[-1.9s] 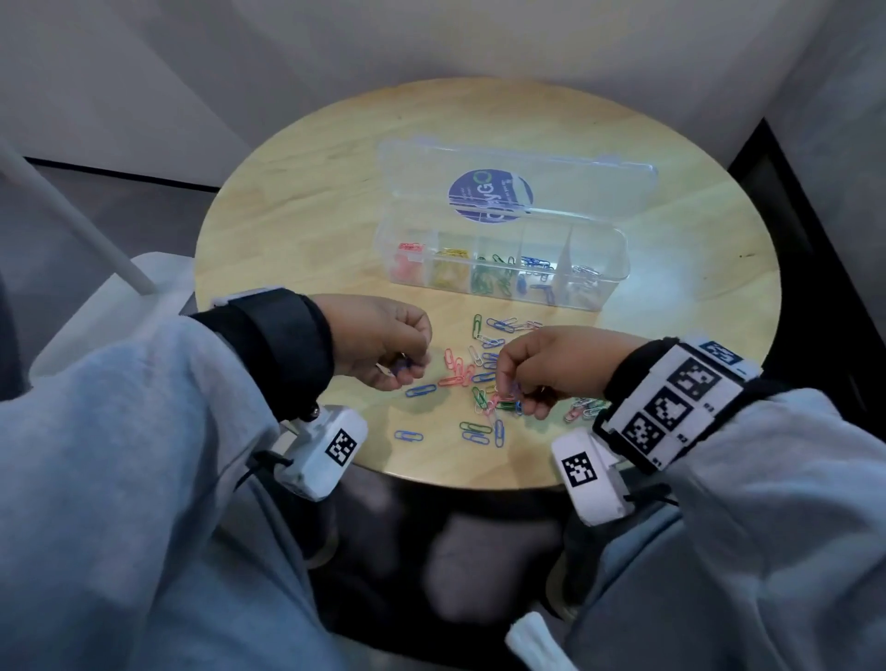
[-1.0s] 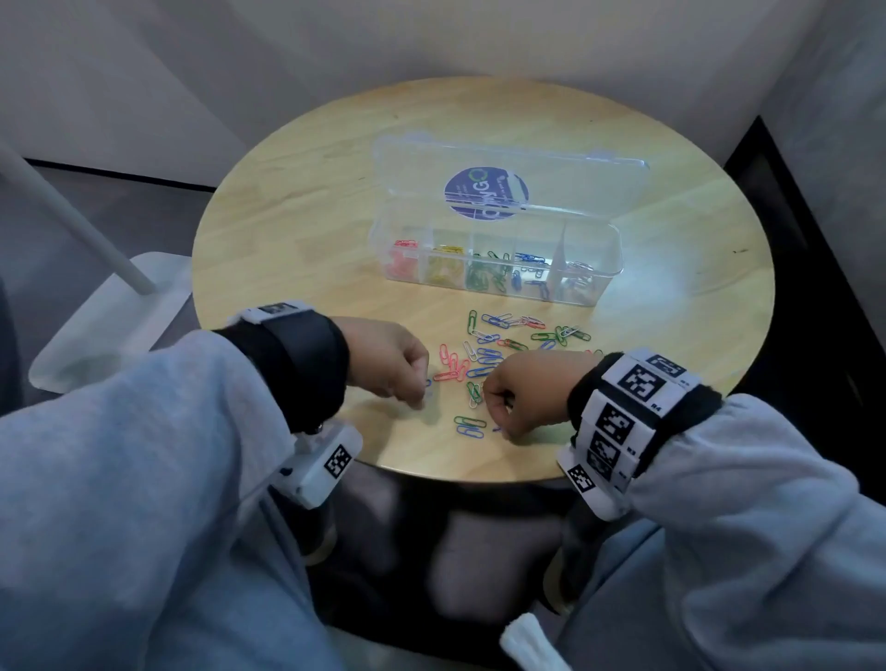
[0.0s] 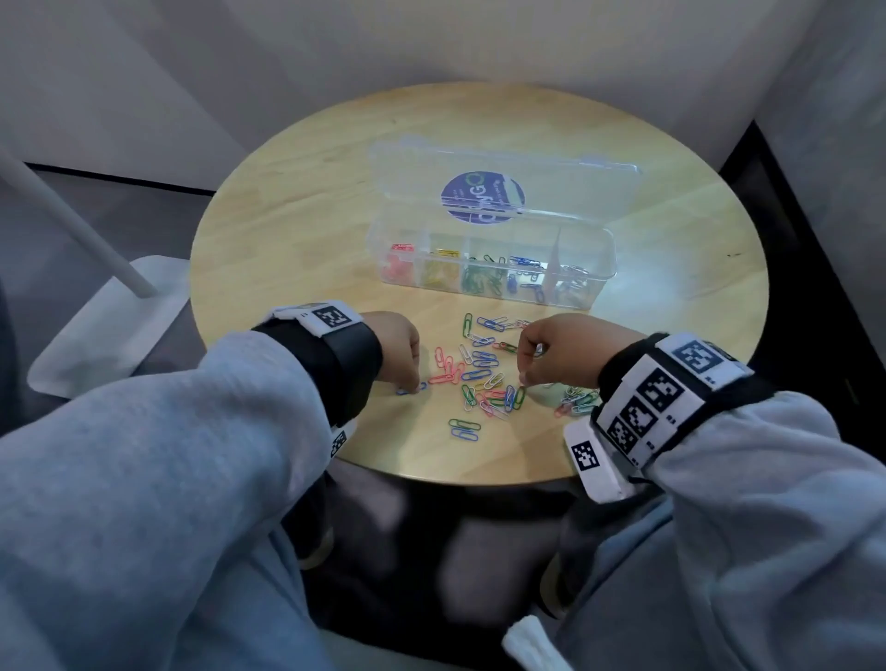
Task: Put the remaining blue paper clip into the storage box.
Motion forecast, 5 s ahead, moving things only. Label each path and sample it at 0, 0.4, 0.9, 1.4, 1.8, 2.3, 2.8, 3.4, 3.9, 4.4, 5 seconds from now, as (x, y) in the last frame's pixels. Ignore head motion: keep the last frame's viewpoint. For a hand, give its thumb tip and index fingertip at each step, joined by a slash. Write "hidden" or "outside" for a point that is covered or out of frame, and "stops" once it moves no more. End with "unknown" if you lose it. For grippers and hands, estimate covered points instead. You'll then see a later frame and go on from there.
bunch of blue paper clips: (400, 340) (410, 347) (423, 356) hidden hidden hidden (421, 351) (366, 282) (391, 309) hidden hidden
bunch of blue paper clips: hidden hidden hidden (583, 304) (581, 305) (570, 306) (565, 331) hidden hidden (597, 296) (623, 315)
left hand: (416, 385)/(416, 374) (420, 391)/(417, 384) (446, 356)/(441, 337) (459, 375)/(488, 382) (457, 434)/(480, 425) (469, 438)/(463, 425) (448, 358)/(441, 345) (368, 277)/(387, 269) (409, 290)/(416, 302) (483, 329)/(477, 331) (483, 342)/(481, 339)
right hand: (520, 375)/(521, 370) (505, 398)/(517, 392) (517, 369)/(528, 367) (566, 287)/(552, 277) (579, 294)/(562, 289) (566, 288)/(554, 289) (532, 313)/(535, 323) (474, 371)/(483, 352) (496, 347)/(508, 348) (581, 280)/(566, 278) (596, 300)/(594, 307)

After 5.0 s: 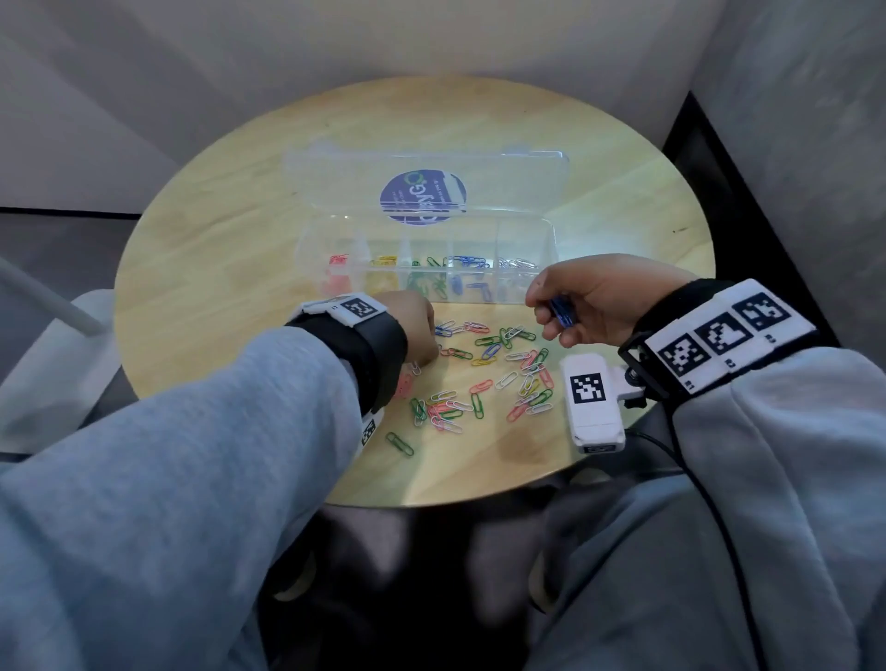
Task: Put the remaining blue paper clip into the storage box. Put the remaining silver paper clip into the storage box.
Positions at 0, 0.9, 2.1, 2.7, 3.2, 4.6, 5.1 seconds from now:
bunch of blue paper clips: hidden (392, 313) hidden (400, 323) (415, 265) hidden hidden
bunch of blue paper clips: (562, 310) hidden (580, 304) (531, 301) (510, 252) hidden hidden
left hand: (429, 352)/(429, 347) (400, 300)/(398, 297) (430, 340)/(430, 340) (415, 321)/(412, 311) (399, 277)/(442, 249) (421, 331)/(437, 306) (457, 324)/(446, 319)
right hand: (535, 297)/(533, 304) (508, 359)/(492, 345) (555, 294)/(545, 287) (546, 306)/(504, 291) (522, 258)/(489, 230) (516, 324)/(505, 314) (521, 336)/(514, 335)

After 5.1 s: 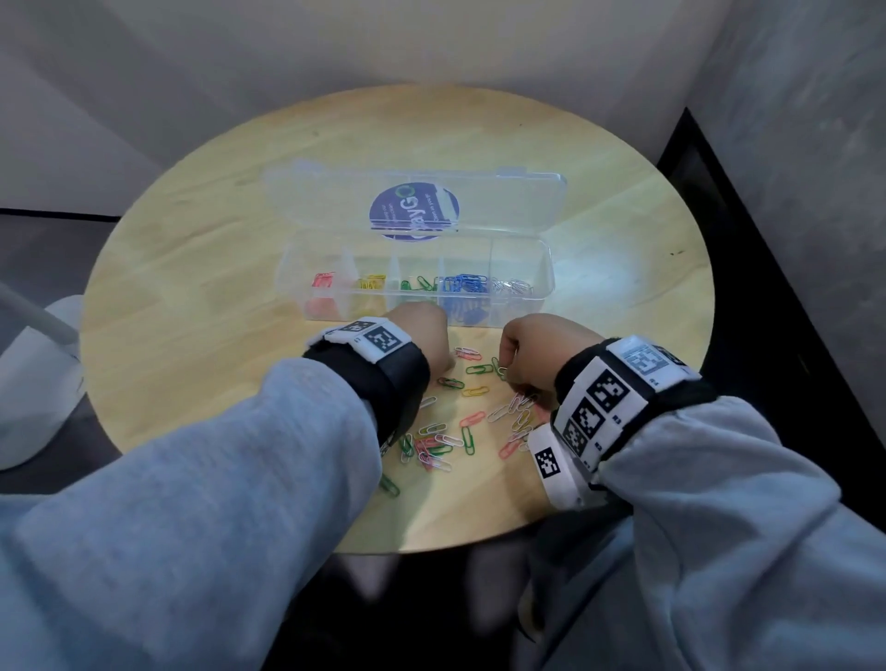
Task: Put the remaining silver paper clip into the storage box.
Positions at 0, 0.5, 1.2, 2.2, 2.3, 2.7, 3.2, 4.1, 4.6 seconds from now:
bunch of silver paper clips: hidden hidden hidden hidden hidden (513, 371) (518, 340) hidden hidden
left hand: (447, 350)/(436, 343) (444, 371)/(413, 350) (428, 380)/(421, 379) (387, 381)/(399, 381) (389, 392)/(403, 385) (389, 397)/(389, 391) (396, 352)/(376, 334) (410, 396)/(408, 391) (420, 408)/(418, 405)
right hand: (515, 365)/(507, 362) (502, 360)/(488, 362) (470, 353)/(462, 343) (481, 366)/(469, 372) (476, 364)/(463, 369) (469, 358)/(460, 366) (501, 322)/(497, 335) (523, 408)/(514, 399) (506, 407)/(507, 404)

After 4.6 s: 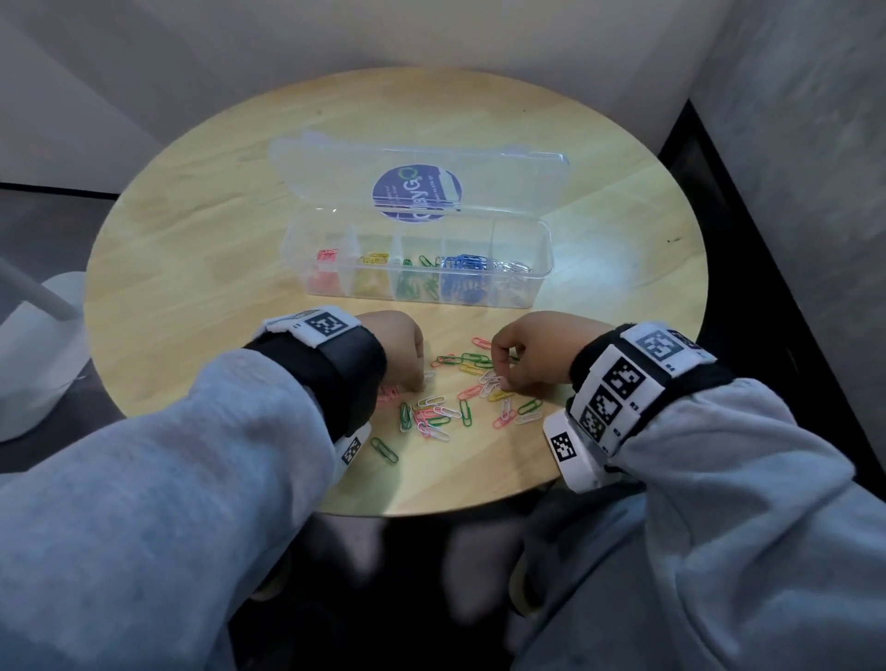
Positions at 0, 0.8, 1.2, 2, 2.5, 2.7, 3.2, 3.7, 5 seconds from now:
bunch of silver paper clips: hidden (387, 331) (399, 331) hidden hidden hidden (401, 352) hidden hidden
bunch of silver paper clips: hidden (546, 361) hidden hidden (535, 349) (531, 346) (576, 347) hidden hidden
left hand: (420, 381)/(418, 377) (400, 325)/(405, 317) (427, 318)/(412, 319) (430, 391)/(435, 378) (437, 403)/(435, 395) (432, 397)/(429, 393) (415, 340)/(409, 337) (434, 370)/(434, 372) (443, 415)/(450, 403)
right hand: (503, 382)/(505, 378) (525, 342)/(505, 347) (501, 377)/(490, 368) (497, 378)/(499, 385) (510, 347)/(515, 345) (512, 343)/(524, 330) (552, 322)/(557, 322) (531, 401)/(521, 392) (526, 402)/(530, 409)

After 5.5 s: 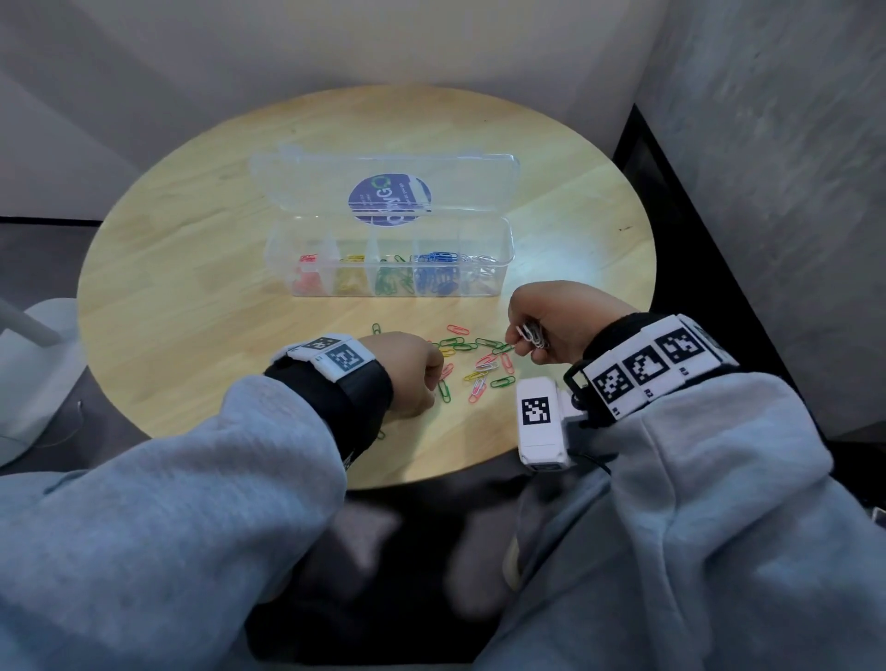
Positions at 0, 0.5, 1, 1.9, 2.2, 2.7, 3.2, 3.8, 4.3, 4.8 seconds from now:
bunch of silver paper clips: hidden hidden (353, 330) hidden hidden hidden hidden hidden (353, 328) (385, 282)
bunch of silver paper clips: (532, 333) hidden hidden (506, 352) hidden hidden hidden (504, 350) (489, 314) (518, 258)
left hand: (426, 385)/(432, 384) (398, 314)/(395, 317) (359, 323)/(362, 314) (404, 400)/(381, 396) (384, 391)/(373, 391) (396, 396)/(381, 394) (392, 388)/(387, 388) (394, 386)/(387, 388) (369, 310)/(368, 310) (382, 268)/(406, 255)
right hand: (519, 322)/(513, 324) (502, 364)/(482, 358) (493, 367)/(486, 363) (493, 345)/(473, 354) (476, 361)/(483, 363) (500, 383)/(473, 382) (475, 364)/(471, 363) (482, 338)/(484, 336) (489, 309)/(463, 297) (535, 258)/(502, 240)

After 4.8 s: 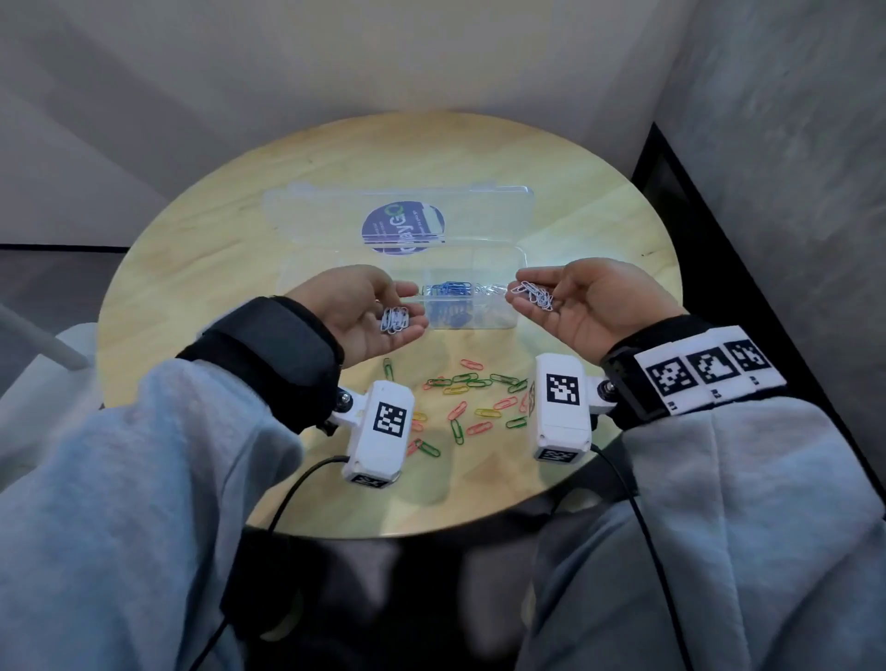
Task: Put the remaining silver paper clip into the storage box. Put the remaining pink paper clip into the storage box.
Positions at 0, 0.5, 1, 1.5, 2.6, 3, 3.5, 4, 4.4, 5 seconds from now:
bunch of silver paper clips: (395, 321) (463, 256) hidden hidden hidden hidden hidden hidden hidden hidden
bunch of silver paper clips: (533, 295) (516, 259) hidden hidden hidden hidden hidden hidden hidden hidden
bunch of pink paper clips: hidden hidden hidden hidden hidden hidden (469, 415) (386, 349) hidden hidden
bunch of pink paper clips: hidden hidden hidden (511, 402) (511, 402) (503, 405) (504, 413) (479, 358) hidden hidden
left hand: (392, 306)/(416, 293) (445, 255)/(480, 232) (468, 254)/(501, 231) (435, 391)/(436, 385) (488, 429)/(469, 420) (483, 424)/(466, 423) (469, 415)/(462, 413) (389, 337)/(406, 331) (362, 355)/(361, 364) (367, 382)/(351, 386)
right hand: (551, 294)/(516, 276) (529, 256)/(507, 240) (539, 269)/(518, 257) (550, 362)/(552, 365) (529, 391)/(513, 390) (514, 402)/(493, 390) (512, 405)/(507, 404) (483, 366)/(470, 355) (477, 348)/(480, 353) (471, 357)/(486, 355)

